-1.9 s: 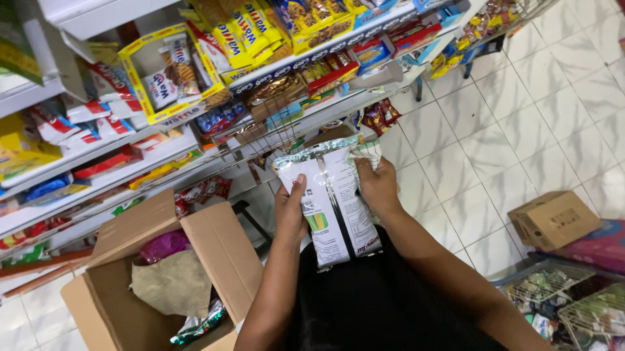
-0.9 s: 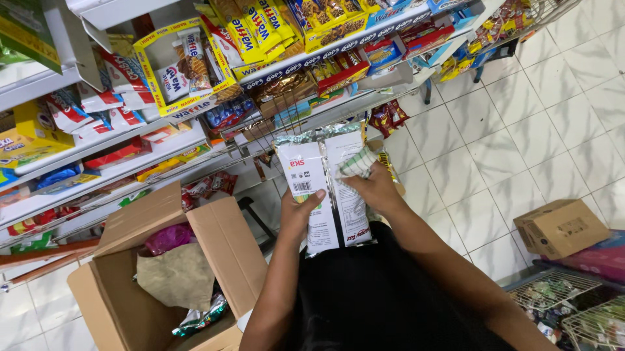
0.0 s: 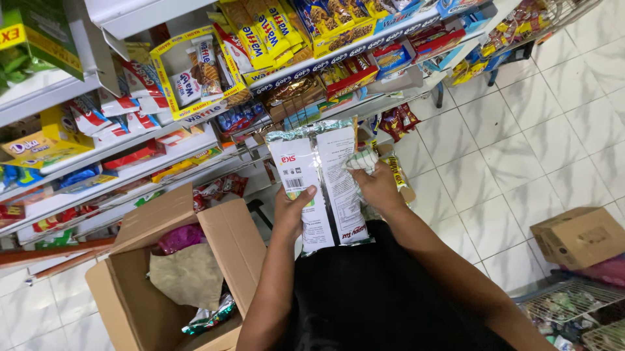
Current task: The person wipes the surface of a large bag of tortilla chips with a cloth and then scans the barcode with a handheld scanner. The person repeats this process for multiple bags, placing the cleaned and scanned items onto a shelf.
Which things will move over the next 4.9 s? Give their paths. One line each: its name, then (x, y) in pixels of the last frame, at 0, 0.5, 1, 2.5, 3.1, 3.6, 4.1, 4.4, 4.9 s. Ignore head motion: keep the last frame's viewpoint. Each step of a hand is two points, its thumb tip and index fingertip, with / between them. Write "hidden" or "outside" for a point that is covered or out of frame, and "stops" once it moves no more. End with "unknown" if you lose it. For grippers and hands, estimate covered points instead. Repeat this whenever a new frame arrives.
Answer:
green and white Happy Tos tortilla chips bag: (319, 187) (307, 180) (309, 181) (390, 190) (425, 208) (419, 203) (430, 197) (431, 194) (439, 198)
white checkered wiping cloth: (362, 162) (353, 169) (356, 177) (435, 192) (471, 162) (456, 179) (467, 172) (464, 178) (470, 172)
left hand: (314, 188)/(311, 177) (300, 184)/(298, 173) (302, 185)/(300, 177) (375, 198)/(364, 183) (436, 227)/(417, 203) (433, 222)/(412, 200) (444, 214)/(422, 193) (439, 212)/(424, 192) (445, 214)/(430, 193)
right hand: (351, 169)/(347, 163) (345, 177)/(341, 171) (349, 186)/(353, 193) (428, 207)/(421, 199) (449, 178)/(461, 159) (441, 197)/(444, 166) (453, 193)/(446, 159) (449, 197)/(441, 168) (455, 182)/(448, 159)

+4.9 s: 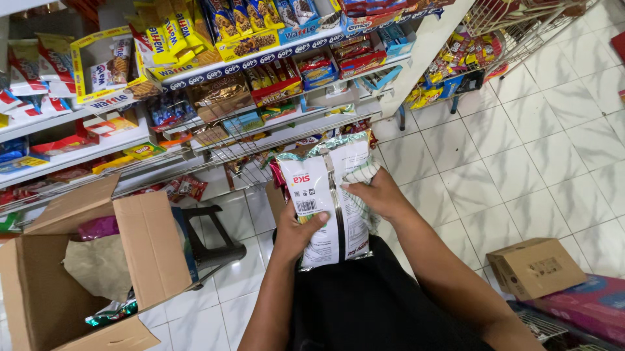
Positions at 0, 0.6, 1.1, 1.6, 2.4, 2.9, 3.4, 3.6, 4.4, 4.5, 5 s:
green and white Happy Tos tortilla chips bag: (328, 200) (333, 200) (320, 196) (283, 197) (186, 188) (245, 208) (235, 171) (262, 177) (285, 232) (286, 236) (275, 221)
white checkered wiping cloth: (360, 177) (366, 178) (352, 189) (314, 159) (243, 197) (284, 168) (306, 220) (324, 234) (288, 156) (286, 143) (296, 130)
left hand: (327, 214)/(321, 195) (339, 225)/(335, 205) (324, 210)/(320, 199) (288, 222)/(281, 203) (177, 194)/(185, 188) (241, 220)/(246, 206) (220, 178)/(225, 170) (223, 180)/(242, 167) (262, 210)/(282, 193) (262, 209)/(282, 192) (226, 214)/(248, 196)
right hand: (345, 186)/(342, 165) (352, 183)/(351, 161) (334, 202)/(334, 173) (294, 180)/(296, 153) (215, 218)/(219, 187) (269, 161)/(274, 153) (295, 232)/(290, 210) (337, 213)/(332, 204) (277, 185)/(265, 149) (271, 172)/(269, 143) (279, 126)/(278, 119)

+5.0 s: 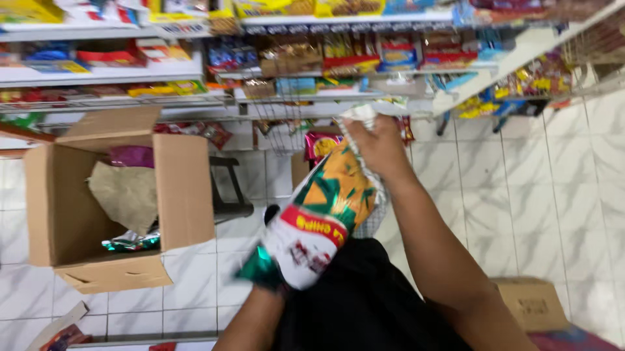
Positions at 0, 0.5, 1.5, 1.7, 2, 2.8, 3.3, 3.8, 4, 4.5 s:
green and white Happy Tos tortilla chips bag: (315, 216) (259, 182) (234, 188) (248, 190) (268, 195) (329, 243) (275, 213) (153, 202) (169, 217) (225, 231)
white checkered wiping cloth: (363, 132) (337, 133) (261, 177) (297, 169) (310, 229) (312, 299) (312, 299) hidden hidden hidden
left hand: (266, 197)/(289, 182) (223, 205)/(229, 194) (224, 194)/(230, 197) (219, 194)/(225, 194) (211, 195)/(219, 196) (268, 222)/(273, 222) (247, 214)/(280, 213) (137, 226)/(158, 192) (134, 240)/(165, 209) (178, 238)/(216, 208)
right hand: (350, 123)/(348, 115) (340, 123)/(336, 112) (235, 189)/(238, 172) (288, 174)/(289, 168) (337, 168)/(336, 167) (378, 267)/(388, 244) (290, 268)/(303, 257) (171, 255)/(184, 239) (185, 259)/(210, 233) (233, 251)/(255, 237)

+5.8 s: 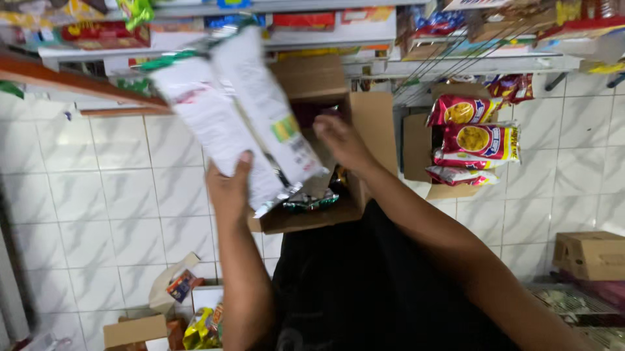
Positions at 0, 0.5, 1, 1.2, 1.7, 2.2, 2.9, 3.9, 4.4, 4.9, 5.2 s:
green and white Happy Tos tortilla chips bag: (234, 117) (148, 186) (154, 169) (158, 164) (193, 138) (200, 134) (212, 132) (214, 136) (227, 142) (238, 147) (240, 152)
khaki rag: (320, 161) (290, 164) (313, 94) (363, 91) (353, 65) (340, 79) (321, 102) (351, 136) (353, 150) stops
left hand: (248, 154)/(235, 143) (168, 214)/(156, 208) (176, 197)/(164, 189) (179, 192)/(168, 182) (204, 171)/(194, 159) (210, 164)/(202, 154) (221, 161)/(211, 147) (221, 165)/(212, 154) (231, 170)/(225, 159) (241, 177)/(237, 166) (243, 180)/(239, 167)
right hand: (320, 130)/(317, 122) (305, 163)/(318, 131) (350, 75)/(351, 72) (402, 74)/(406, 61) (350, 123)/(359, 116) (351, 125)/(359, 126) (325, 135)/(346, 100) (354, 127)/(370, 121) (328, 159)/(332, 158) (336, 189)/(338, 182) (333, 187)/(337, 175)

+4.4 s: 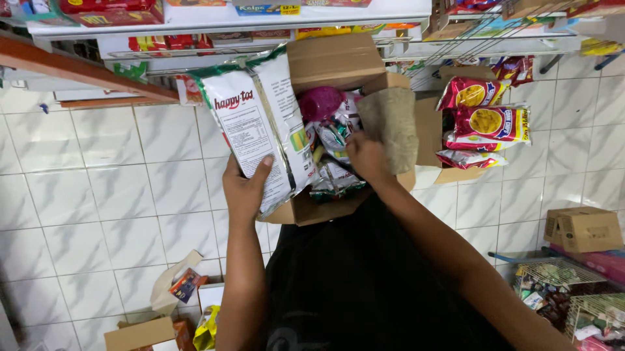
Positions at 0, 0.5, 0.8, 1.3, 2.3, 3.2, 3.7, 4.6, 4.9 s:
green and white Happy Tos tortilla chips bag: (261, 127) (273, 132) (275, 138) (270, 137) (271, 140) (205, 139) (130, 118) (52, 119) (50, 122)
black handheld barcode scanner: hidden hidden hidden hidden (367, 213) (361, 144) (310, 161) (230, 217) (234, 216)
left hand: (268, 158)/(257, 146) (279, 164)/(270, 153) (282, 168)/(273, 154) (276, 165)/(261, 151) (240, 166)/(263, 136) (192, 197)/(199, 152) (138, 170)/(150, 137) (98, 181)/(115, 155) (98, 184)/(107, 154)
right hand: (350, 143)/(353, 142) (350, 174)/(350, 167) (348, 173)/(350, 161) (333, 180)/(344, 171) (404, 208)/(369, 188) (346, 159)/(351, 151) (300, 196)/(305, 181) (231, 253)/(233, 209) (235, 253)/(238, 208)

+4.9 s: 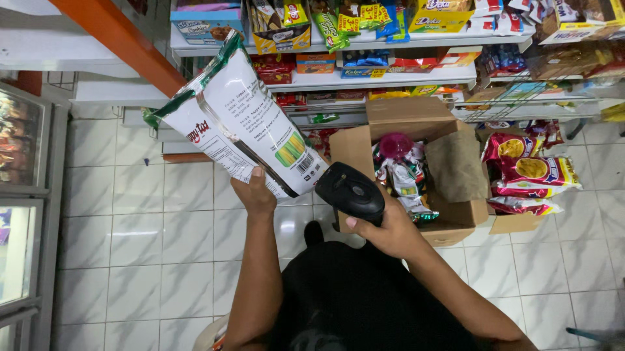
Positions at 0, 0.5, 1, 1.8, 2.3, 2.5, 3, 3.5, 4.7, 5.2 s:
green and white Happy Tos tortilla chips bag: (239, 125) (245, 124) (253, 138) (357, 176) (427, 200) (496, 213) (589, 179) outside outside outside
black handheld barcode scanner: (351, 194) (352, 197) (362, 179) (388, 180) hidden hidden hidden hidden hidden hidden
left hand: (257, 168)/(258, 153) (260, 169)/(265, 156) (262, 175)/(263, 162) (359, 196)/(351, 188) (403, 213)/(394, 193) (448, 222)/(437, 203) (597, 224)/(575, 195) outside outside outside
right hand: (351, 223)/(352, 190) (352, 226)/(354, 196) (360, 206)/(367, 184) (389, 195)/(378, 189) (444, 232)/(445, 211) (495, 242)/(498, 225) outside outside unknown

